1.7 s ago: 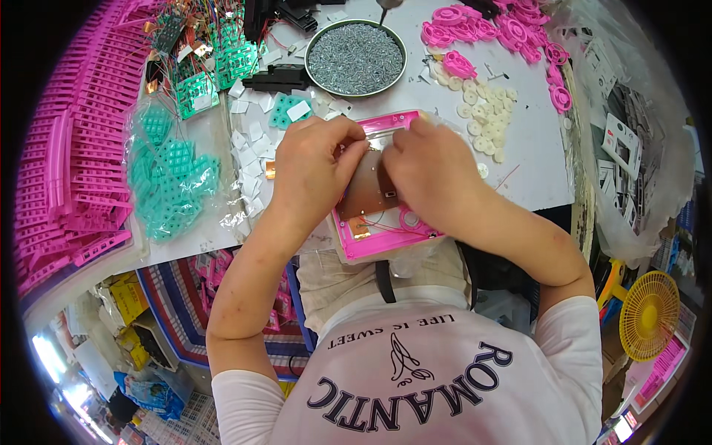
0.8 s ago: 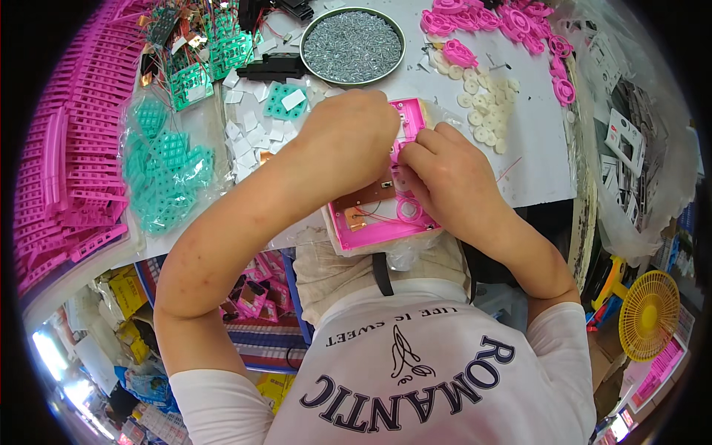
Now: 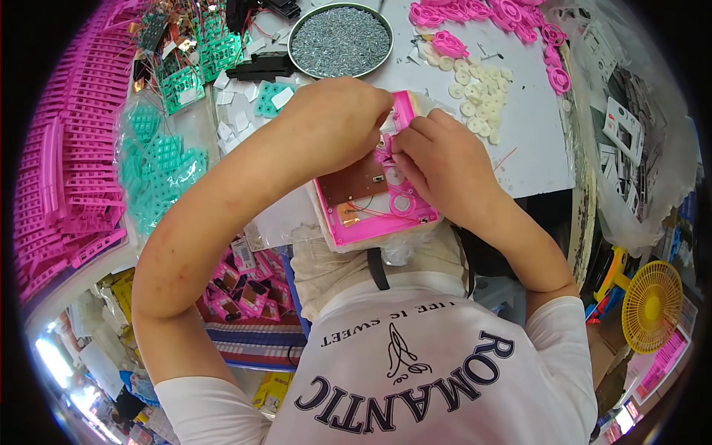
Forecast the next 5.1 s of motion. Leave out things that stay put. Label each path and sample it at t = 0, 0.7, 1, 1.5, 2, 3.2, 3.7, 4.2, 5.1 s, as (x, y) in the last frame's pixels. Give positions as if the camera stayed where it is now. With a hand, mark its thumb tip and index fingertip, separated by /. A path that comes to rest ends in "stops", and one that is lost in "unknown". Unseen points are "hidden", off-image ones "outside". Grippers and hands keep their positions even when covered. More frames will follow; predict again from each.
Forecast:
left hand: (369, 133)/(364, 124) (370, 143)/(366, 137) (360, 140)/(363, 131) (370, 141)/(366, 131) (365, 134)/(362, 129) (337, 110)/(325, 105) (341, 139)/(337, 134) (346, 147)/(341, 143) (337, 147)/(334, 143)
right hand: (406, 165)/(404, 152) (403, 164)/(401, 153) (391, 144)/(391, 133) (395, 163)/(390, 145) (396, 173)/(384, 145) (404, 171)/(380, 140) (355, 132)/(353, 121) (380, 151)/(365, 123) (375, 107)/(357, 91)

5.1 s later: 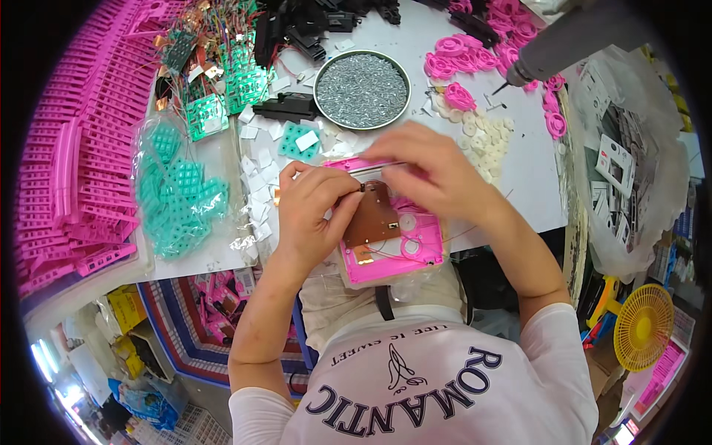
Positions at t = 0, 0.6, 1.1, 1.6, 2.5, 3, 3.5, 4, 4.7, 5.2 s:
black plastic battery compartment: hidden (308, 29) (385, 156) (368, 198) (366, 197) (366, 195) (370, 189) stops
gray electric screwdriver: (584, 38) (584, 38) (584, 38) (584, 38) (584, 38) (584, 38) (584, 38) (461, 18) (578, 173) (582, 152)
left hand: (356, 193)/(355, 189) (348, 194)/(344, 192) (331, 187)/(325, 187) (334, 194)/(332, 187) (345, 211)/(353, 196) (361, 181)/(352, 183) (349, 102)/(339, 100) (358, 87)/(342, 87) (388, 221)/(388, 209) (370, 181)/(361, 164)
right hand: (394, 160)/(379, 143) (317, 48)/(323, 24) (403, 154)/(395, 109) (397, 224)/(374, 187) (395, 212)/(380, 191) (397, 214)/(386, 192) (403, 204)/(376, 168) outside (464, 207)/(466, 3) (470, 180)/(472, 20)

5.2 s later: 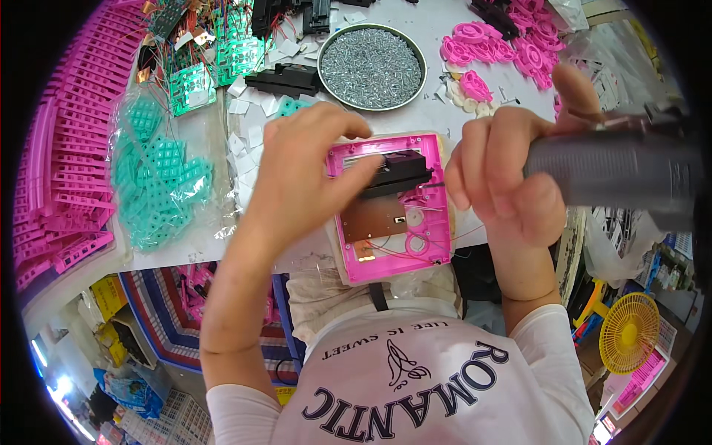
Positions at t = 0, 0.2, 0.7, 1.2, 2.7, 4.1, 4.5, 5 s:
gray electric screwdriver: (606, 169) (601, 159) (586, 150) (539, 120) (567, 91) outside (546, 30) (540, 149)
left hand: (381, 169)/(372, 149) (367, 159)/(356, 148) (376, 184)/(356, 151) (368, 198)/(361, 161) (370, 203)/(359, 178) outside (393, 159)/(350, 68) (375, 198)/(368, 164)
right hand: (541, 201)/(551, 19) (547, 174)/(543, 7) (491, 156)/(514, 10) (381, 142)/(404, 39) (446, 106)/(439, 7) (372, 2)/outside (399, 48)/(403, 1) (383, 152)/(396, 100)

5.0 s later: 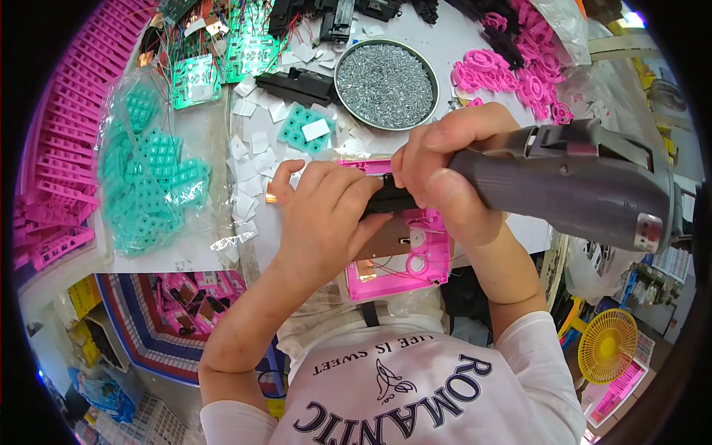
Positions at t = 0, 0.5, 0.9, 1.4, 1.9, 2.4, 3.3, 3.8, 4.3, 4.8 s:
black plastic battery compartment: (386, 196) (384, 198) (386, 197) (398, 195) (395, 198) (394, 200) (389, 210) (387, 224) (380, 225) (379, 227)
gray electric screwdriver: (551, 187) (547, 199) (552, 194) (580, 95) (598, 76) (616, 57) stops
left hand: (377, 217)/(378, 184) (379, 217)/(378, 185) (380, 215)/(378, 185) (381, 219)/(377, 190) (361, 184)/(361, 182) (369, 179)/(369, 175) (360, 187)/(360, 179) (362, 208)/(366, 201) (362, 217)/(355, 210) (370, 219)/(361, 211)
right hand: (418, 181)/(433, 130) (398, 192)/(425, 151) (399, 185)/(430, 151) (454, 163)/(490, 56) (416, 216)/(408, 177) (413, 219)/(402, 183) (406, 230)/(405, 187) (401, 243)/(395, 208) (406, 245)/(398, 222) (406, 250)/(396, 222)

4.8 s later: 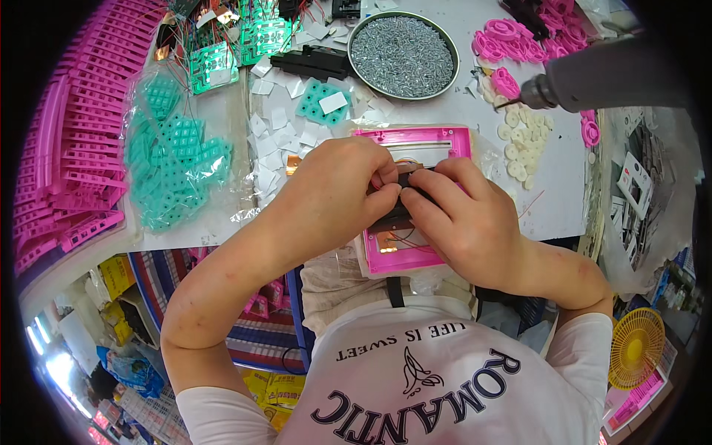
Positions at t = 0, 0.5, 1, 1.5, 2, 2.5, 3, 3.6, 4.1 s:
black plastic battery compartment: (399, 199) (401, 202) (400, 203) (399, 202) (404, 198) (403, 196) (399, 198) (402, 202) (427, 198)
gray electric screwdriver: (617, 76) (617, 76) (617, 76) (617, 76) (617, 76) (617, 76) (617, 76) (617, 76) outside
left hand: (390, 190)/(381, 183) (391, 188)/(382, 180) (387, 189)/(381, 183) (390, 190)/(383, 188) (376, 190)/(378, 183) (382, 189)/(379, 183) (389, 185)/(373, 187) (395, 183)/(386, 174) outside

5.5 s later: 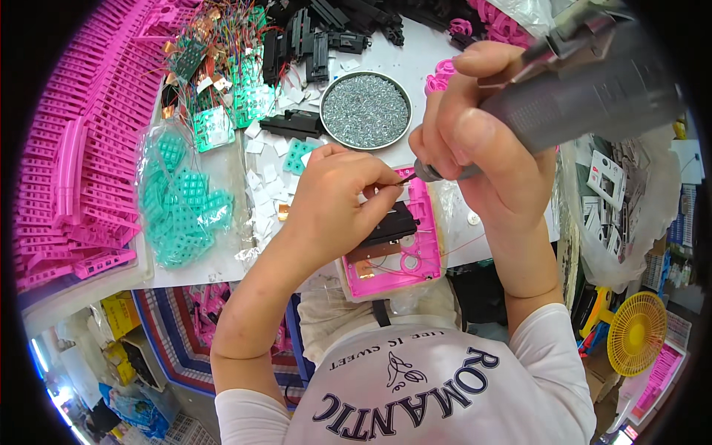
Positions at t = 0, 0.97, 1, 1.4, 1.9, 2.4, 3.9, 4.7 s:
black plastic battery compartment: (384, 226) (370, 236) (369, 237) (369, 235) (369, 235) (376, 216) (370, 185) (370, 185)
gray electric screwdriver: (562, 106) (518, 212) (517, 213) (512, 237) (521, 250) (497, 25) (497, 25) (575, 184)
left hand: (393, 190)/(391, 186) (369, 256)/(357, 226) (370, 256)/(357, 227) (372, 257)/(359, 225) (374, 254)/(361, 230) (378, 244)/(347, 198) (368, 117)/(365, 117) (397, 224)/(396, 216)
right hand: (479, 127)/(459, 34) (370, 252)/(381, 183) (370, 255)/(379, 186) (358, 269)/(363, 207) (340, 269)/(349, 216) (402, 228)/(383, 189) (462, 152)/outside (477, 202)/(463, 143)

